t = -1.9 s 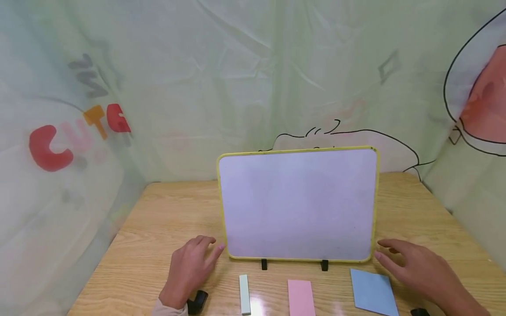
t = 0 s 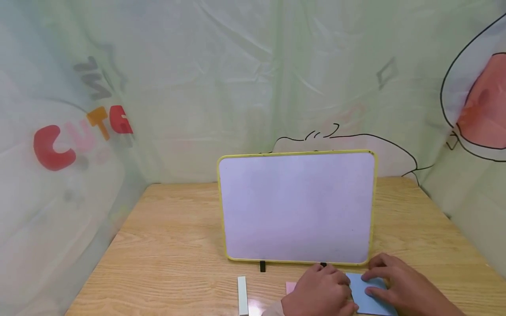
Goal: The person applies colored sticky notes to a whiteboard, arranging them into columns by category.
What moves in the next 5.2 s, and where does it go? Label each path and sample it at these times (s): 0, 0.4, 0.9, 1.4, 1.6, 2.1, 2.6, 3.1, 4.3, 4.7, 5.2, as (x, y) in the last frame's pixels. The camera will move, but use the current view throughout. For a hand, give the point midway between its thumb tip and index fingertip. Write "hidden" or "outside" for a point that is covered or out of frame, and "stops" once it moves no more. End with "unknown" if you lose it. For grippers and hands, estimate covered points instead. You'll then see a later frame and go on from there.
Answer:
blue sticky note pad: (368, 295) (367, 293) (368, 294) (368, 293) (367, 290) (358, 289) (358, 294) (358, 306) (359, 303) stops
blue sticky note: (368, 295) (367, 293) (368, 294) (368, 293) (367, 290) (358, 289) (358, 293) (356, 289) (355, 286) stops
left hand: (364, 304) (361, 305) (361, 304) (361, 306) (360, 303) (361, 299) (357, 305) (356, 297) (356, 286) (365, 299) outside

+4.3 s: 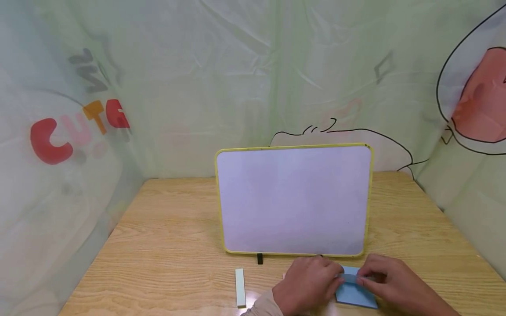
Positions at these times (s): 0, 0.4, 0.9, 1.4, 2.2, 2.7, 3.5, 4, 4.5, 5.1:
blue sticky note: (351, 277) (352, 276) (351, 274) (352, 270) (352, 267) (354, 262) (359, 251) (353, 244) (342, 228) (341, 209)
left hand: (352, 277) (360, 289) (362, 311) outside (362, 315) stops
right hand: (369, 278) (371, 275) (369, 274) (367, 267) (370, 259) (375, 254) (382, 247) (376, 242) (364, 224) (364, 207)

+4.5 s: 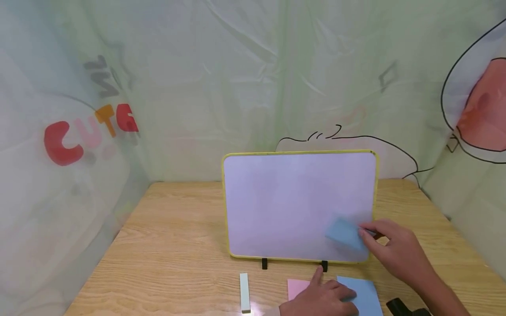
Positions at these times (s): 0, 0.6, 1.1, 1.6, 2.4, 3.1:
blue sticky note: (347, 233) (346, 214) (349, 194) (355, 181) (359, 169) (359, 170)
left hand: outside outside outside (368, 313) (356, 276) (341, 207)
right hand: (369, 230) (370, 212) (377, 194) (386, 181) (389, 174) (385, 178)

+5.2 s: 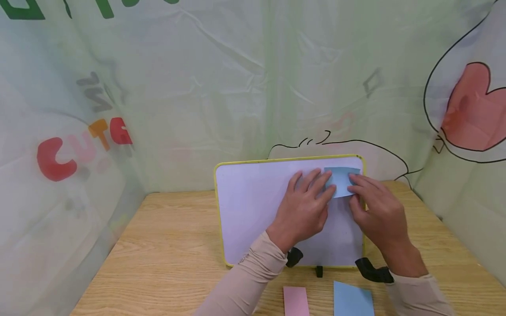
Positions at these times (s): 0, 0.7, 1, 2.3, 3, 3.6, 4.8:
left hand: (342, 194) (341, 197) (342, 200) (336, 203) (335, 203) (333, 206) (341, 207)
right hand: (363, 191) (359, 190) (354, 186) (341, 182) (364, 177) (340, 182) (343, 179)

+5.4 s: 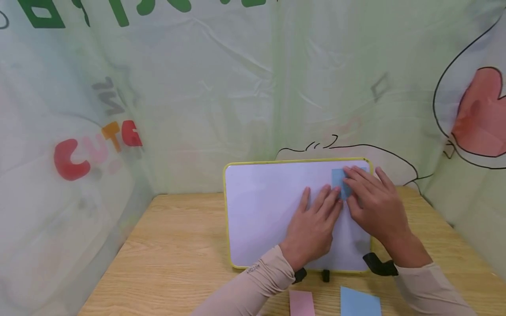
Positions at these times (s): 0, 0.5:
right hand: (360, 185) (375, 182)

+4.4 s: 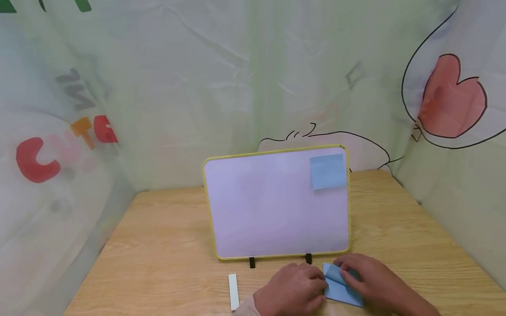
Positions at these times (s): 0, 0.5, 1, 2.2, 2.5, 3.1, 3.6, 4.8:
blue sticky note: (339, 276) (338, 268) (338, 273) (343, 265) (347, 263) (353, 258) (357, 252) (346, 210)
left hand: (339, 293) (342, 302) (344, 307) (344, 304) (345, 304) (344, 303) (344, 304) (347, 297)
right hand: (347, 272) (348, 264) (346, 267) (358, 260) (362, 257) (369, 250) (374, 244) (366, 206)

